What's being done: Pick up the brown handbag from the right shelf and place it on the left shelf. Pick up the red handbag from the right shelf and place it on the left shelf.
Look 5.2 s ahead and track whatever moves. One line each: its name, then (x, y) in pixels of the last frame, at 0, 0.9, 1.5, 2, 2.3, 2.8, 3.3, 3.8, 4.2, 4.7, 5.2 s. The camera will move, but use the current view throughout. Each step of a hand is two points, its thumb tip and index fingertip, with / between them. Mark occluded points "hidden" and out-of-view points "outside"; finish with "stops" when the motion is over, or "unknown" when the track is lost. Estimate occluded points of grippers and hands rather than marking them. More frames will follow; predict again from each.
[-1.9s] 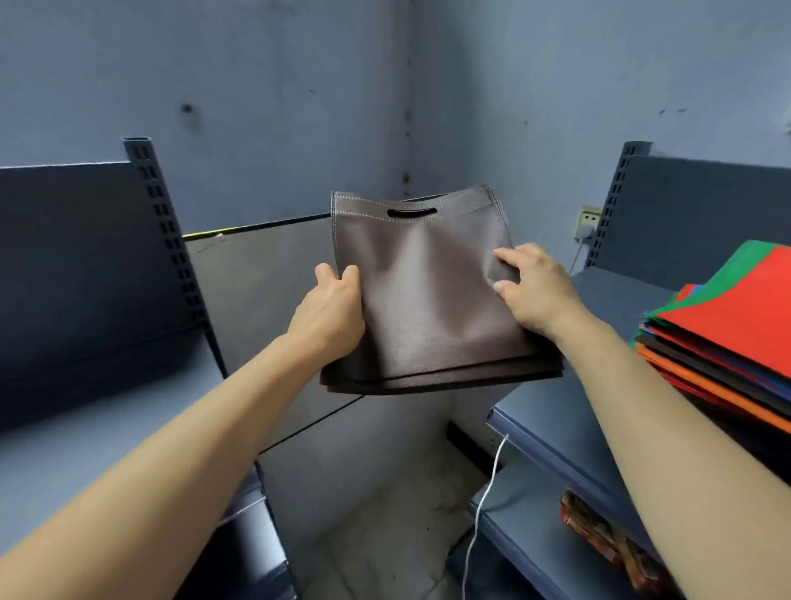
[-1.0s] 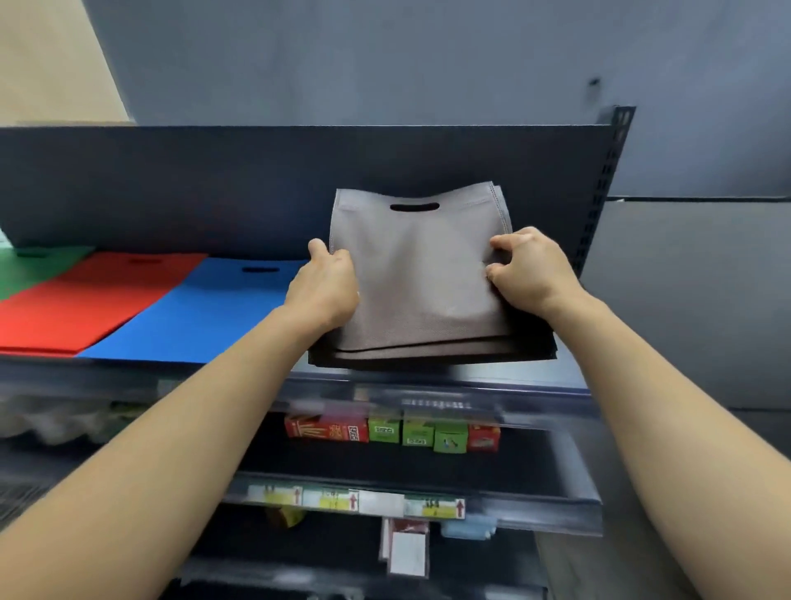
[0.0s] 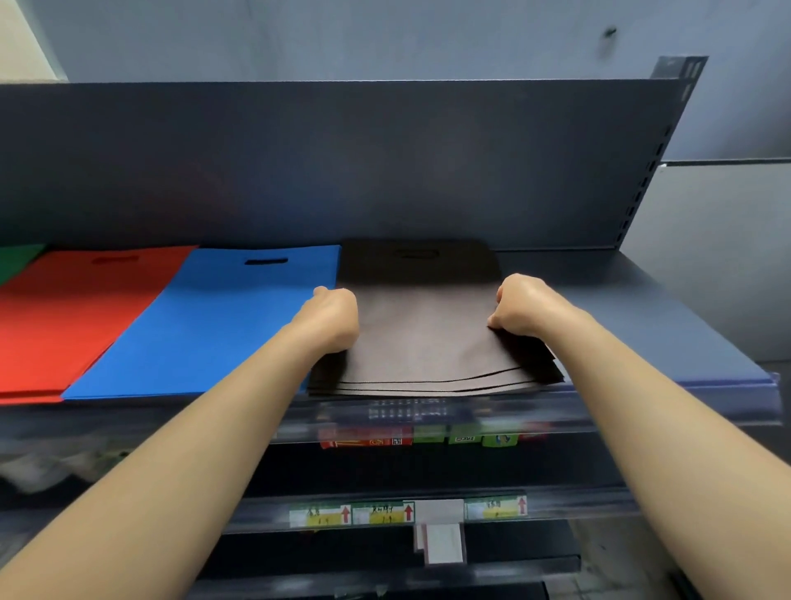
brown handbag bunch: (423, 315) (400, 348) stops
left hand: (330, 321)/(330, 327) (696, 237)/(698, 221) outside outside outside outside unknown
right hand: (496, 320)/(506, 321) outside unknown

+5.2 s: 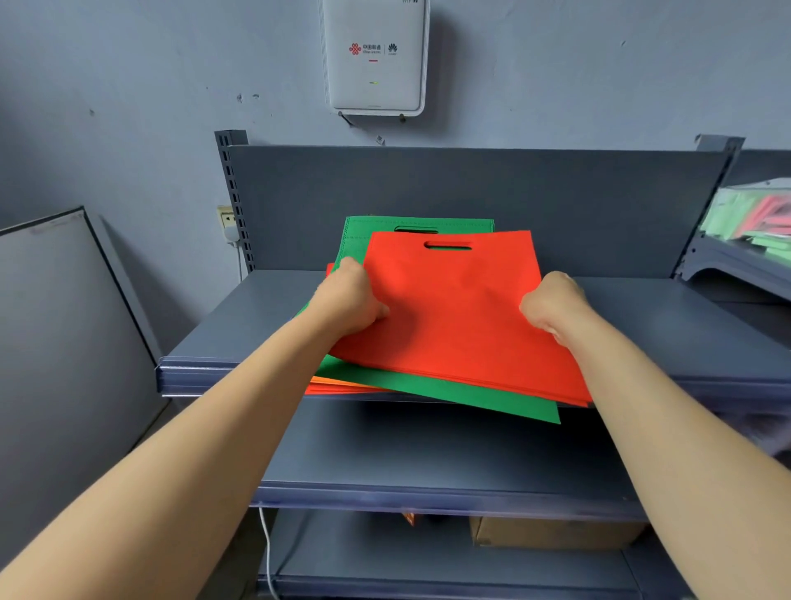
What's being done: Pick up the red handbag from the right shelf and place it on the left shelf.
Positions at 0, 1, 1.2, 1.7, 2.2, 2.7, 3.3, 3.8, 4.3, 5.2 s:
red handbag bunch: (451, 312) (405, 256) (277, 309) hidden hidden hidden hidden hidden hidden hidden
left hand: (385, 306)/(355, 285) (295, 257)/(309, 245) (103, 357)/(135, 339) unknown
right hand: (543, 304)/(536, 309) (483, 228)/(464, 205) (371, 262)/(337, 224) unknown

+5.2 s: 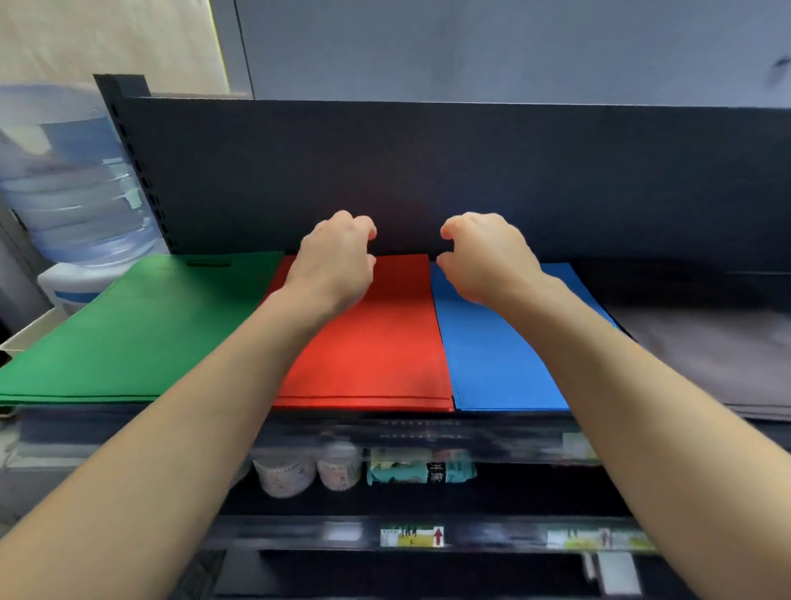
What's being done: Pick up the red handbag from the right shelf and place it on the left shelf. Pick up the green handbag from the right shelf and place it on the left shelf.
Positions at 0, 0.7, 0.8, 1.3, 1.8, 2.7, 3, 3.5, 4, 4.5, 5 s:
left hand: (370, 248)/(370, 225) outside outside unknown
right hand: (458, 250)/(451, 239) outside outside unknown

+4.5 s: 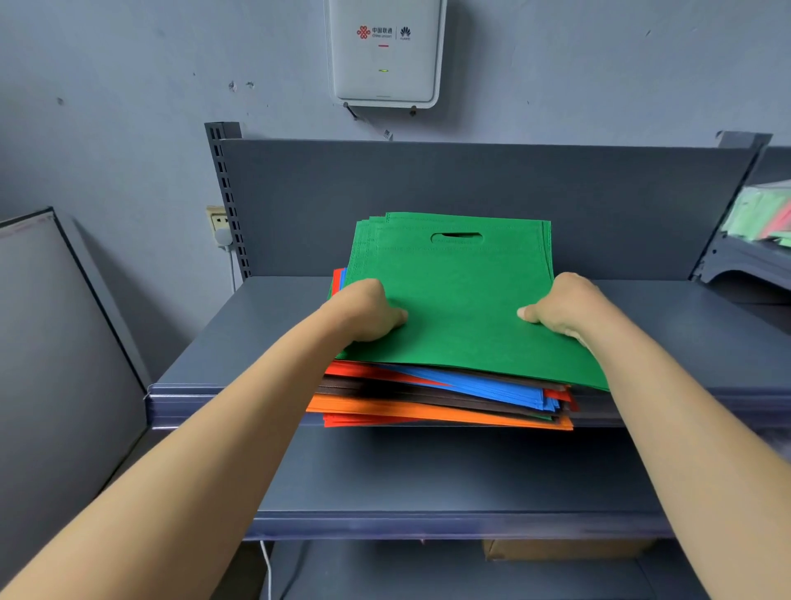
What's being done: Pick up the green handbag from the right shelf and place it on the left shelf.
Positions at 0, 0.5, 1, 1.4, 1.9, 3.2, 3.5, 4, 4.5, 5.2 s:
green handbag bunch: (460, 297) (457, 297) (474, 301) (471, 302) (499, 301) (328, 137) (398, 216) (402, 134) outside hidden
left hand: (405, 306)/(376, 299) (403, 303)/(371, 304) (419, 306)/(382, 296) (419, 322)/(385, 310) (406, 288)/(441, 273) (178, 276)/(170, 140) (286, 293)/(251, 197) (292, 228)/(203, 137) unknown
right hand: (520, 310)/(554, 301) (521, 311)/(555, 296) (543, 316)/(577, 298) (538, 317)/(573, 292) (542, 299)/(566, 286) (441, 189)/(526, 90) (478, 243)/(542, 172) (488, 188)/(552, 115) (67, 253)/(129, 98) unknown

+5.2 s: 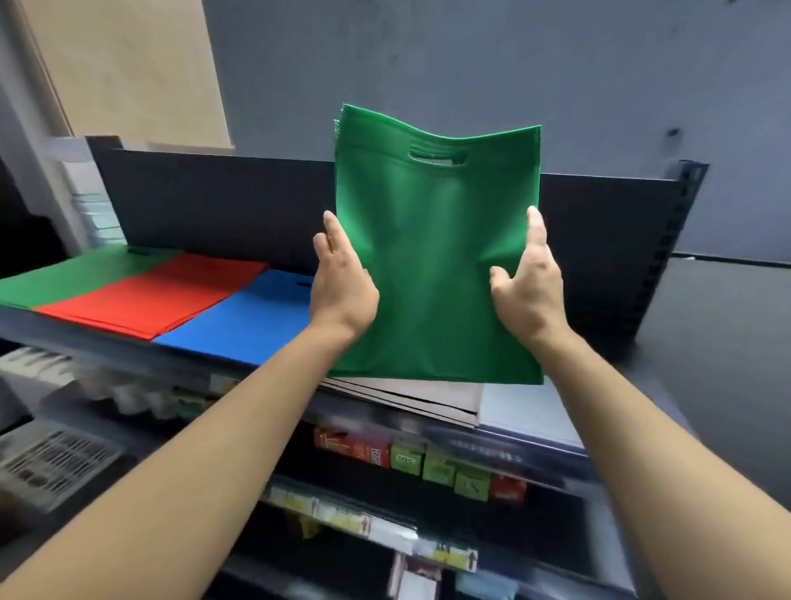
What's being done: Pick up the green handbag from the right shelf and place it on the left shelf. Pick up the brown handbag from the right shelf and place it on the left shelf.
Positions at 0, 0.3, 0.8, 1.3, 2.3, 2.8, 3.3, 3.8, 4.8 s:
green handbag bunch: (438, 254) (319, 246) (184, 241) outside (16, 235) (23, 264) (35, 265) (41, 270) hidden
left hand: (353, 270)/(320, 210) (254, 266)/(217, 208) (108, 265)/(53, 207) outside outside (21, 259)/(35, 262) (33, 267)/(42, 270) (31, 224)/(52, 212) (141, 301)/(171, 304)
right hand: (500, 267)/(534, 206) (387, 255)/(413, 200) (262, 243)/(279, 193) (74, 241)/(95, 196) (85, 222)/(101, 214) (94, 265)/(91, 265) (107, 275)/(94, 271) (61, 238)/(82, 235) (159, 339)/(200, 325)

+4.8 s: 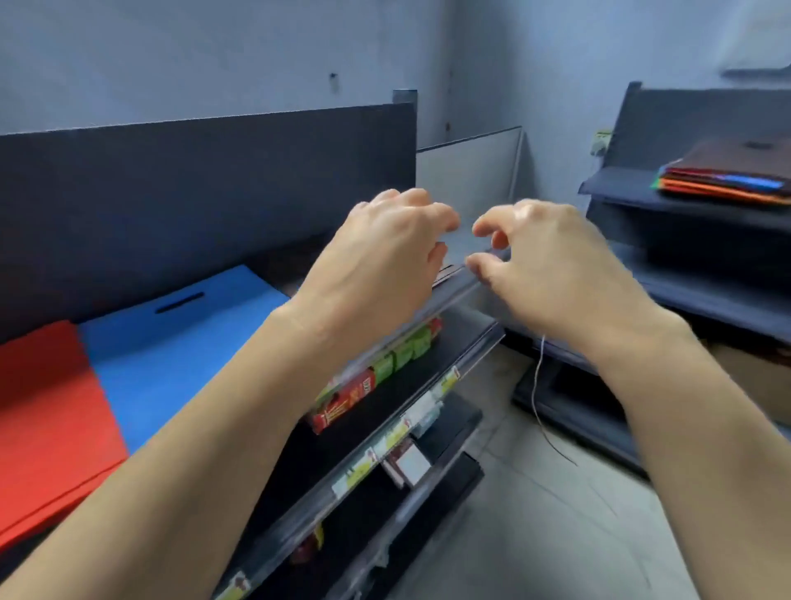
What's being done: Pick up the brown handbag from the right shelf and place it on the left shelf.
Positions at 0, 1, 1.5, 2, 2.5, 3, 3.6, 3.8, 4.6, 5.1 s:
brown handbag bunch: (739, 158) (739, 158) (739, 158) (739, 158) (742, 157) (748, 161) (763, 159) (759, 161) (756, 170) (770, 134)
left hand: (435, 233)/(454, 220) (674, 160)/(687, 156) (727, 143)/(732, 146) (703, 140)/(704, 143) (695, 163)/(678, 162) (698, 167)/(685, 163) (713, 158)/(731, 160) (714, 157)/(729, 153) (709, 156)/(715, 157) (715, 131)/(736, 102)
right hand: (469, 249)/(470, 226) (720, 168)/(731, 158) (784, 144)/(787, 142) (773, 145)/(785, 149) (759, 165)/(788, 171) (763, 169)/(789, 169) (770, 170)/outside (772, 169)/outside outside outside

